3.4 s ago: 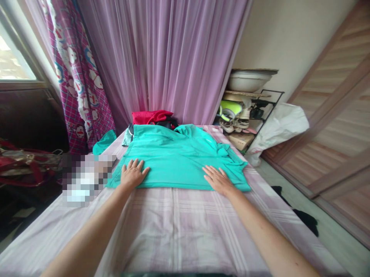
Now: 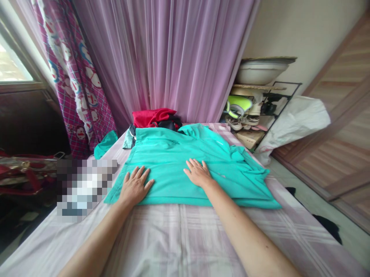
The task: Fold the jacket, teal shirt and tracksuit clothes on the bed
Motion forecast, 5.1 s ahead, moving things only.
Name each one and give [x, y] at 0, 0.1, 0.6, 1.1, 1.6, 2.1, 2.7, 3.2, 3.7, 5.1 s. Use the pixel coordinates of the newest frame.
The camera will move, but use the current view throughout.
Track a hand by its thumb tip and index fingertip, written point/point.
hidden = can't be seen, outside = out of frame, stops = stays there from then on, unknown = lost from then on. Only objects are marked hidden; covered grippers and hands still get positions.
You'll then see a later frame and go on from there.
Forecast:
teal jacket: [188, 166] [188, 166] [188, 166] [188, 166] [188, 166] [188, 166] [188, 166] [195, 173] [191, 172] [191, 172]
left hand: [153, 180]/[149, 170] [152, 180]/[149, 170] [151, 179]/[149, 169] [151, 179]/[148, 169] [160, 176]/[158, 169] [188, 188]/[186, 176] [133, 181]/[129, 172] [128, 184]/[128, 174] [128, 184]/[130, 174] [130, 186]/[130, 177]
right hand: [184, 169]/[186, 161] [179, 169]/[181, 161] [214, 183]/[211, 173] [219, 177]/[215, 167] [212, 185]/[211, 175] [213, 185]/[210, 175] [212, 185]/[210, 175] [207, 180]/[204, 172] [135, 184]/[133, 177] [135, 178]/[134, 179]

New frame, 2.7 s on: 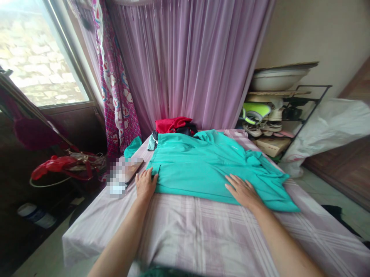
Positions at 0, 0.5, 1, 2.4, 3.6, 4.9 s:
left hand: [157, 174]/[154, 167] [153, 177]/[153, 169] [153, 177]/[155, 169] [154, 179]/[154, 172] [152, 180]/[158, 178] [164, 180]/[164, 172]
right hand: [227, 185]/[225, 177] [221, 180]/[218, 172] [159, 176]/[157, 171] [159, 172]/[157, 173] [162, 173]/[157, 169] [236, 185]/[233, 176]

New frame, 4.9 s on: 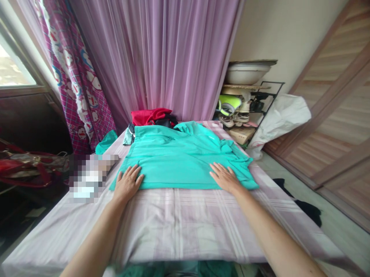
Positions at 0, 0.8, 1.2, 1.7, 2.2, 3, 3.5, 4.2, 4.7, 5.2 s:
left hand: [141, 176]/[142, 167] [190, 164]/[187, 156] [191, 165]/[188, 155] [177, 169]/[176, 160] [148, 175]/[148, 168] [149, 175]/[150, 169] stops
right hand: [211, 173]/[209, 165] [227, 174]/[225, 167] [228, 172]/[226, 164] [221, 176]/[220, 168] [234, 176]/[231, 171] [233, 177]/[230, 173] stops

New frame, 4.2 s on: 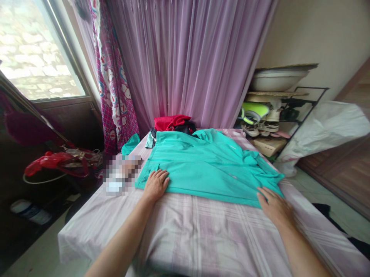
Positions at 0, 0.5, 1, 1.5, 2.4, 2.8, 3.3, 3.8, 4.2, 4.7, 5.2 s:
left hand: [169, 179]/[170, 174] [169, 179]/[170, 174] [169, 178]/[170, 174] [169, 178]/[169, 174] [169, 178]/[169, 174] [169, 178]/[169, 174] [169, 178]/[170, 174] [170, 179]/[170, 173] [169, 180]/[170, 172] [181, 171]/[180, 162] [182, 175]/[180, 165]
right hand: [259, 193]/[256, 188] [260, 194]/[256, 189] [259, 193]/[255, 189] [260, 193]/[255, 189] [259, 193]/[255, 188] [260, 193]/[255, 188] [259, 192]/[255, 188] [236, 184]/[232, 176] [200, 178]/[199, 170] [194, 173]/[194, 164] [195, 175]/[195, 168]

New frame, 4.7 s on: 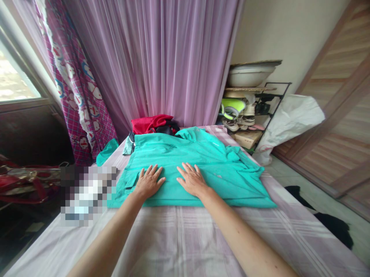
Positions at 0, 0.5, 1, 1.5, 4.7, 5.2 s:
left hand: [164, 179]/[162, 168] [165, 182]/[163, 171] [164, 183]/[163, 171] [164, 184]/[163, 172] [147, 169]/[149, 166] [148, 165]/[150, 164]

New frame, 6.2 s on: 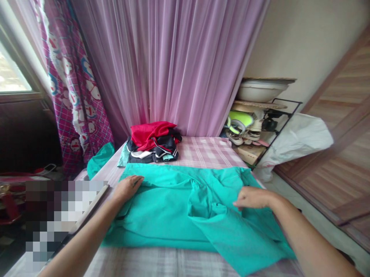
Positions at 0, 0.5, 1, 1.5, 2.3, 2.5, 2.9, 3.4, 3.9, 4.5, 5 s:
teal jacket: [190, 209] [187, 208] [184, 206] [184, 204] [185, 206] [184, 207] [183, 205] stops
left hand: [144, 179]/[144, 180] [140, 165]/[140, 162] [139, 164]/[136, 165] [168, 181]/[170, 174] [180, 187]/[184, 178] [187, 186]/[190, 177] [191, 180]/[194, 180] [169, 176]/[169, 169] [166, 177]/[166, 168] stops
right hand: [234, 205]/[246, 213] [225, 171]/[228, 167] [228, 170]/[226, 169] [223, 164]/[221, 163] [217, 179]/[217, 181] [234, 173]/[240, 170] [233, 166]/[231, 162] [212, 169]/[210, 164] [210, 169]/[211, 166] [217, 169]/[221, 169] [232, 169]/[231, 172]

